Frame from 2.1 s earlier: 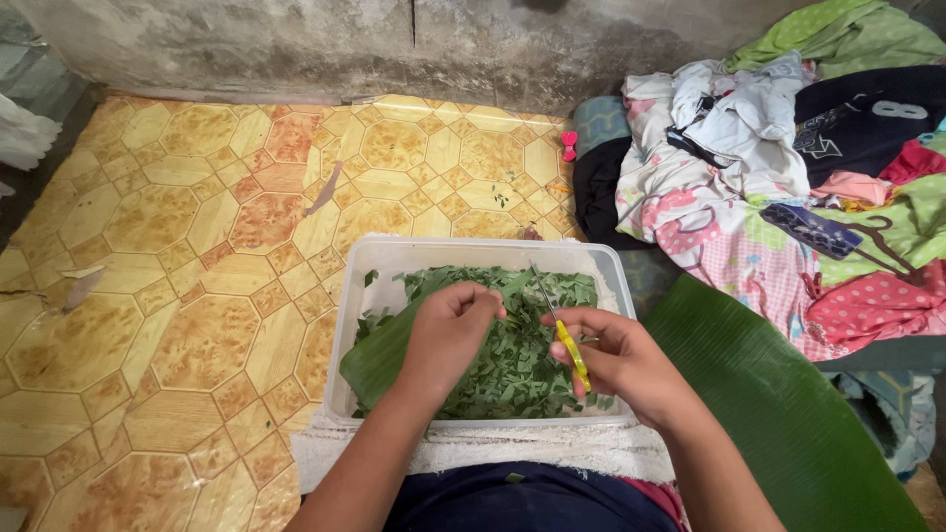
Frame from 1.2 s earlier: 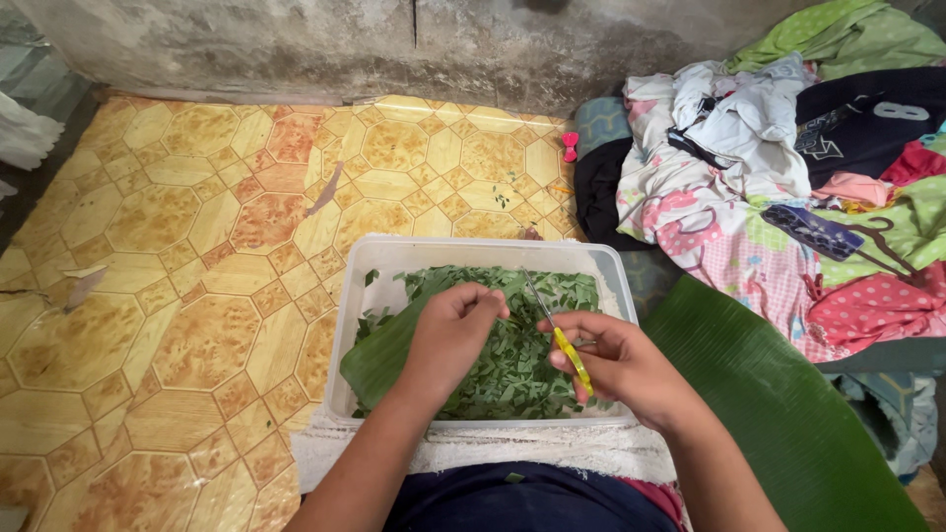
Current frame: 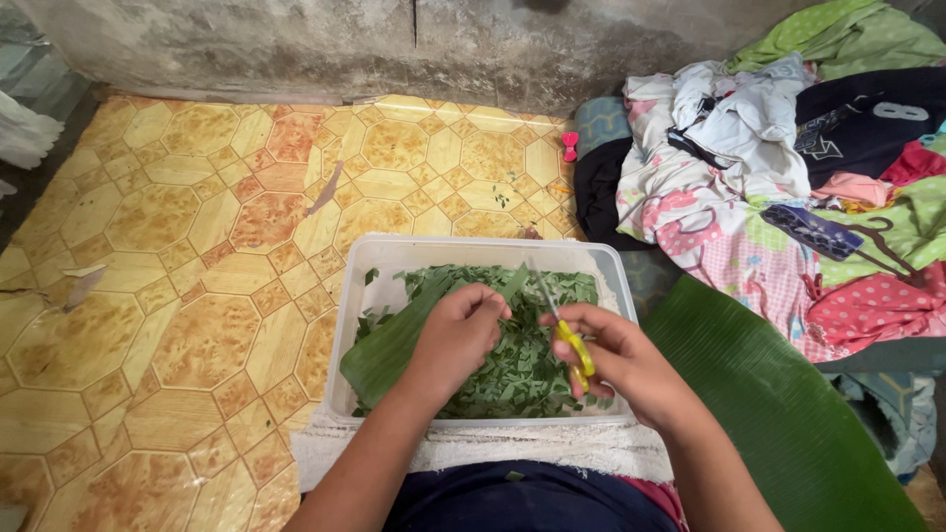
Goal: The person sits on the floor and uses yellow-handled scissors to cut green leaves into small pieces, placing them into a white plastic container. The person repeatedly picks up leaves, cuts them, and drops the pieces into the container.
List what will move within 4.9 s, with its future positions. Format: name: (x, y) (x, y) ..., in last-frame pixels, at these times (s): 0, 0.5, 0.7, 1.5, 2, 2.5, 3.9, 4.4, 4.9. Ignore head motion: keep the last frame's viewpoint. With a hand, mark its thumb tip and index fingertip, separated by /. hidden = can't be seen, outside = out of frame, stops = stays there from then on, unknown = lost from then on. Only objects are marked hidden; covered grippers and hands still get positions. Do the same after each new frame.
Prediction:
right hand: (559, 350)/(544, 323) (561, 360)/(544, 327) (552, 373)/(531, 334) (553, 353)/(539, 327) (557, 357)/(540, 324) (550, 364)/(537, 327) (546, 364)/(535, 334) (553, 362)/(541, 329) (563, 342)/(554, 318)

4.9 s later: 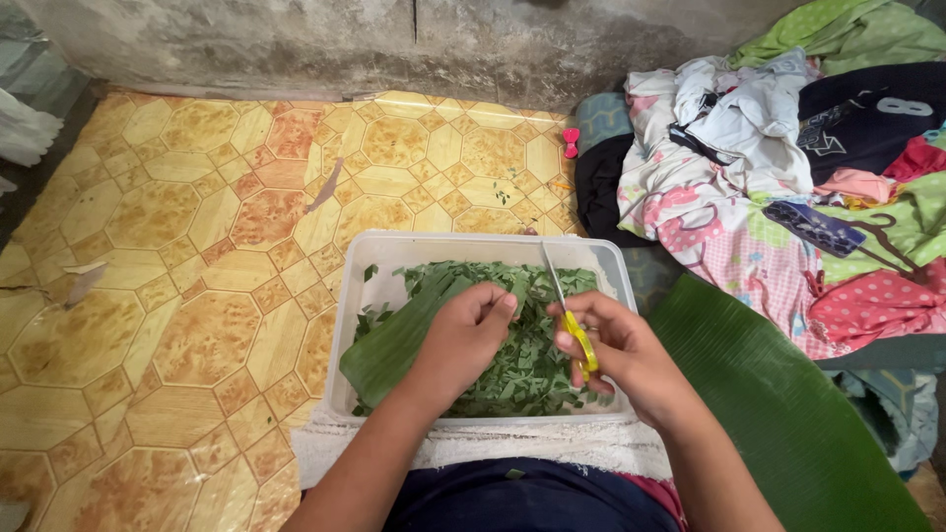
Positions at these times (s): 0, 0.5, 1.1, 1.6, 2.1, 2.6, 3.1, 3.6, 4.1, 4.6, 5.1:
yellow-handled scissors: (568, 315) (550, 334) (548, 336) (544, 340) (555, 327) (558, 323) (561, 320) (592, 309) (583, 311) stops
small banana leaf piece: (411, 335) (410, 336) (409, 336) (408, 337) (406, 343) (416, 340) (444, 327) (444, 343) (436, 350) stops
left hand: (511, 301)/(511, 318) (510, 301)/(513, 308) (506, 299)/(511, 306) (507, 296)/(507, 307) (472, 297)/(465, 271) (459, 322)/(457, 255) (472, 283)/(463, 254) (540, 318)/(512, 274) (520, 320)/(518, 301) (533, 310)/(512, 283) (539, 341)/(531, 326)
right hand: (562, 339)/(553, 315) (554, 367)/(537, 328) (551, 373)/(532, 335) (557, 373)/(531, 335) (548, 353)/(541, 325) (555, 346)/(543, 317) (564, 346)/(550, 314) (567, 337)/(579, 313) (563, 339)/(571, 315) (563, 348)/(565, 319) (556, 341)/(568, 317)

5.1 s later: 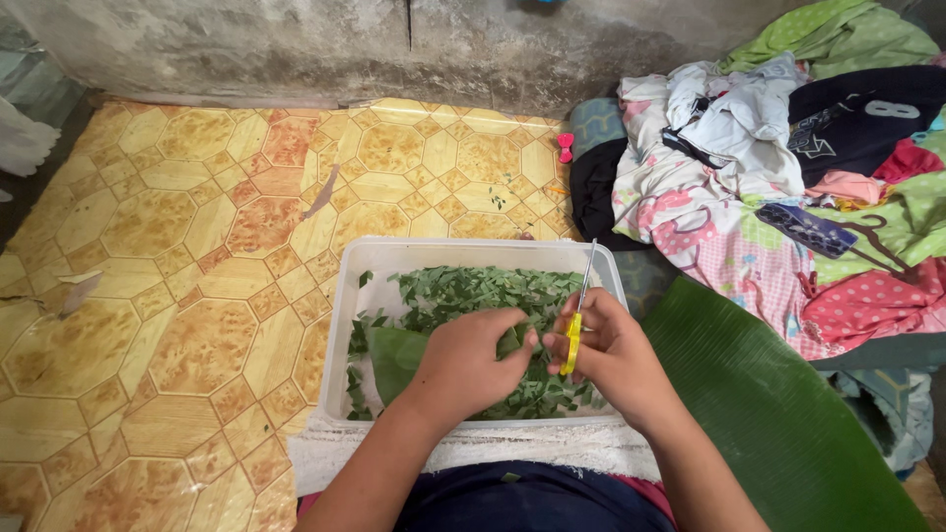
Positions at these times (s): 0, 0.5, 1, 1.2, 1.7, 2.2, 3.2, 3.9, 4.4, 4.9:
yellow-handled scissors: (578, 313) (545, 341) (546, 341) (550, 339) (542, 351) (549, 342) (564, 332) (556, 337) (555, 339) (546, 357)
small banana leaf piece: (435, 356) (418, 353) (417, 353) (414, 353) (414, 349) (396, 327) (414, 397) stops
left hand: (534, 344)/(526, 328) (510, 305)/(494, 288) (514, 311)/(502, 299) (511, 305)/(495, 290) (508, 304)/(496, 293) (447, 268)/(455, 280) (520, 326)/(498, 300) (489, 335)/(480, 340) (487, 335)/(484, 342) (490, 334)/(476, 330)
right hand: (551, 344)/(563, 320) (528, 378)/(524, 343) (528, 375)/(522, 343) (529, 373)/(524, 344) (523, 389)/(514, 354) (528, 373)/(525, 344) (544, 362)/(533, 330) (536, 370)/(528, 337) (537, 373)/(528, 342) (529, 395)/(519, 362)

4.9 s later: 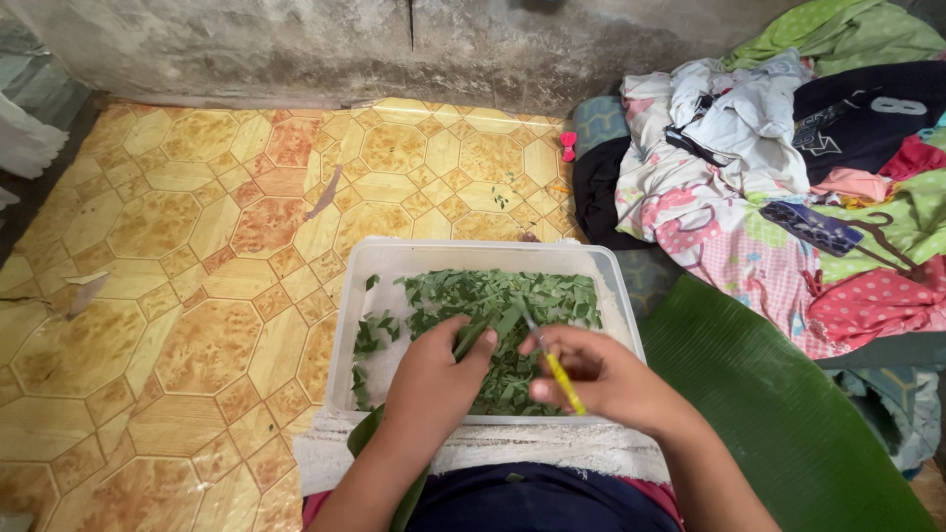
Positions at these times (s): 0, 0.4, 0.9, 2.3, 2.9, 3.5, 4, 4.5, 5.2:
left hand: (492, 332)/(477, 328) (495, 339)/(481, 345) (494, 341)/(480, 349) (496, 340)/(483, 343) (504, 339)/(480, 335) (491, 334)/(486, 333) stops
right hand: (531, 393)/(521, 360) (527, 401)/(516, 364) (535, 374)/(530, 349) (521, 414)/(516, 373) (527, 388)/(530, 357) (525, 402)/(521, 368) (527, 406)/(521, 373) (528, 409)/(523, 377) (524, 401)/(522, 370)

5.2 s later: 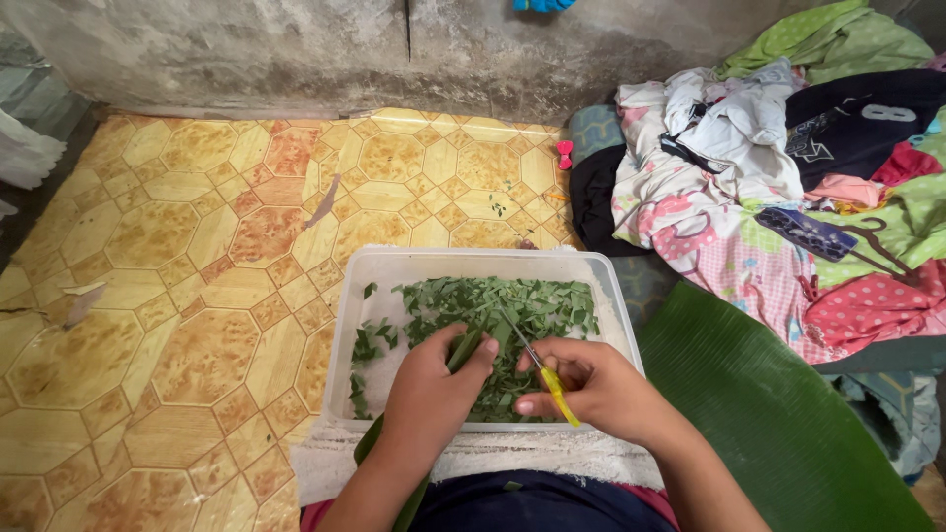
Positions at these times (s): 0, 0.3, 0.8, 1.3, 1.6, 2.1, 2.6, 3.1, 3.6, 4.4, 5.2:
yellow-handled scissors: (544, 369) (543, 369) (546, 364) (555, 350) (556, 349) (549, 365) (534, 386) stops
small banana leaf piece: (420, 411) (417, 408) (415, 409) (413, 415) (376, 413) (387, 404) (394, 421) (392, 422) (394, 422) (402, 425) (412, 423)
left hand: (493, 345)/(488, 344) (485, 338)/(480, 339) (483, 335)/(479, 343) (482, 339)/(480, 336) (458, 390)/(443, 381) (459, 367)/(442, 373) (470, 352)/(463, 355) (463, 342)/(458, 341) (472, 353)/(463, 354) (481, 342)/(469, 341) (481, 328)/(472, 333)
right hand: (521, 409)/(520, 378) (520, 409)/(523, 375) (521, 401)/(524, 370) (528, 380)/(535, 358) (529, 380)/(535, 358) (523, 398)/(528, 374) (517, 435)/(515, 398) (519, 436)/(515, 397) (519, 439)/(514, 398) (518, 433)/(520, 398) (521, 440)/(517, 398)

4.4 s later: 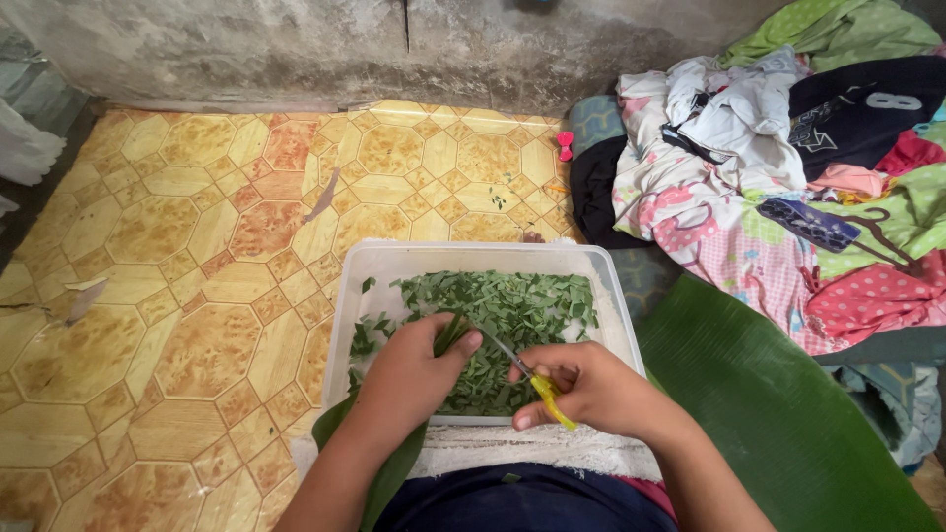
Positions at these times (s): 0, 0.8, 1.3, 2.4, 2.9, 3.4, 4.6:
yellow-handled scissors: (535, 378) (536, 382) (537, 376) (556, 351) (571, 340) (577, 334) (592, 319)
small banana leaf piece: (399, 420) (410, 417) (416, 421) (442, 419) (476, 419) (481, 416) (457, 417)
left hand: (478, 336)/(467, 335) (478, 322)/(469, 327) (480, 321)/(470, 329) (484, 361)/(478, 327) (523, 370)/(506, 347) (520, 350)/(505, 317) (523, 374)/(509, 382)
right hand: (516, 427)/(518, 391) (518, 434)/(514, 392) (517, 425)/(519, 385) (529, 389)/(532, 352) (549, 372)/(548, 341) (551, 363)/(554, 331) (563, 339)/(569, 306)

